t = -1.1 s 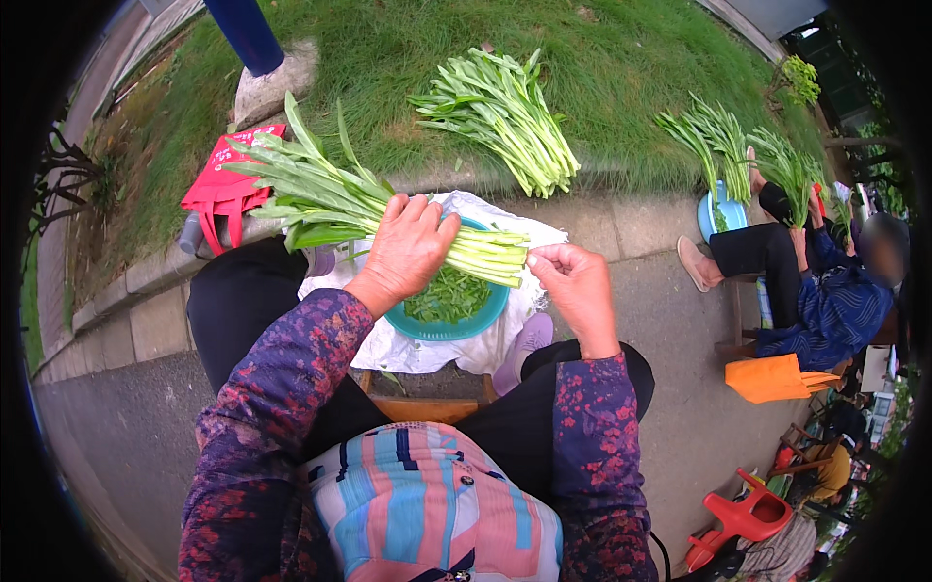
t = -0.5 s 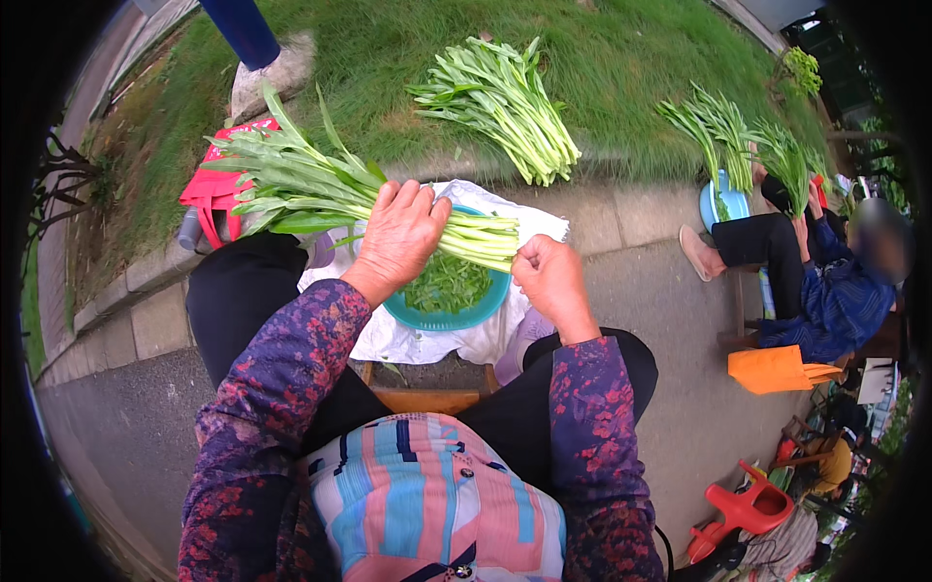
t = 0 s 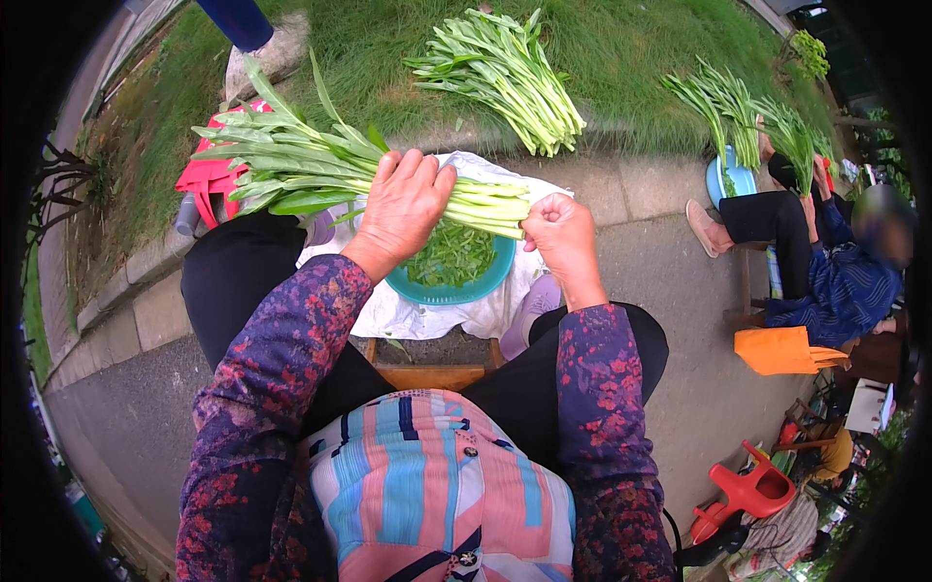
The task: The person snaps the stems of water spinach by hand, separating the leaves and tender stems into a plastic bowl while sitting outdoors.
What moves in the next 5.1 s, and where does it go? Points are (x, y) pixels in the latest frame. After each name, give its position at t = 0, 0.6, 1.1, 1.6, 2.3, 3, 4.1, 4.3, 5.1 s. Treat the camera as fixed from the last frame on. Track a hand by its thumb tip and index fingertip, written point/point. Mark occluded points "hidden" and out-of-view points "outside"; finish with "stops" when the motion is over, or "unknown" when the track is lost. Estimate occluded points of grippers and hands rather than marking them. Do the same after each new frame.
bunch of water spinach: (361, 175) (398, 194) (402, 204) (417, 225) (425, 231) (393, 193) (380, 190) (392, 202) (442, 235)
left hand: (435, 191)/(447, 171) (442, 208)/(454, 174) (447, 198)/(442, 168) (464, 224)/(469, 196) (469, 239)/(472, 220) (440, 210)/(457, 189) (438, 194)/(445, 184) (447, 213)/(458, 188) (473, 226)/(478, 202)
right hand: (524, 218)/(528, 219) (586, 190)/(584, 188) (652, 200)/(653, 197) (524, 216)/(532, 216) (533, 204)/(537, 204) (572, 203)/(574, 192) (528, 202)/(526, 202) (542, 195)/(538, 193) (621, 187)/(614, 190)

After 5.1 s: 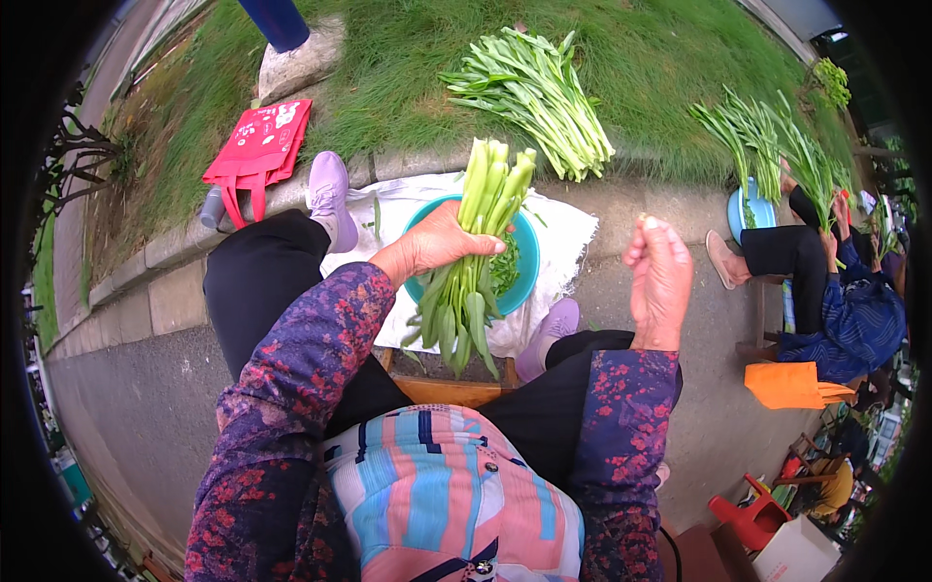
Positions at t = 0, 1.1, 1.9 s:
bunch of water spinach: (472, 255) (487, 273) (498, 277)
left hand: (504, 248)/(509, 225) (514, 267)/(531, 245) (515, 269)/(536, 233)
right hand: (649, 220)/(642, 223) (561, 210)/(555, 212) (553, 214)/(521, 212)

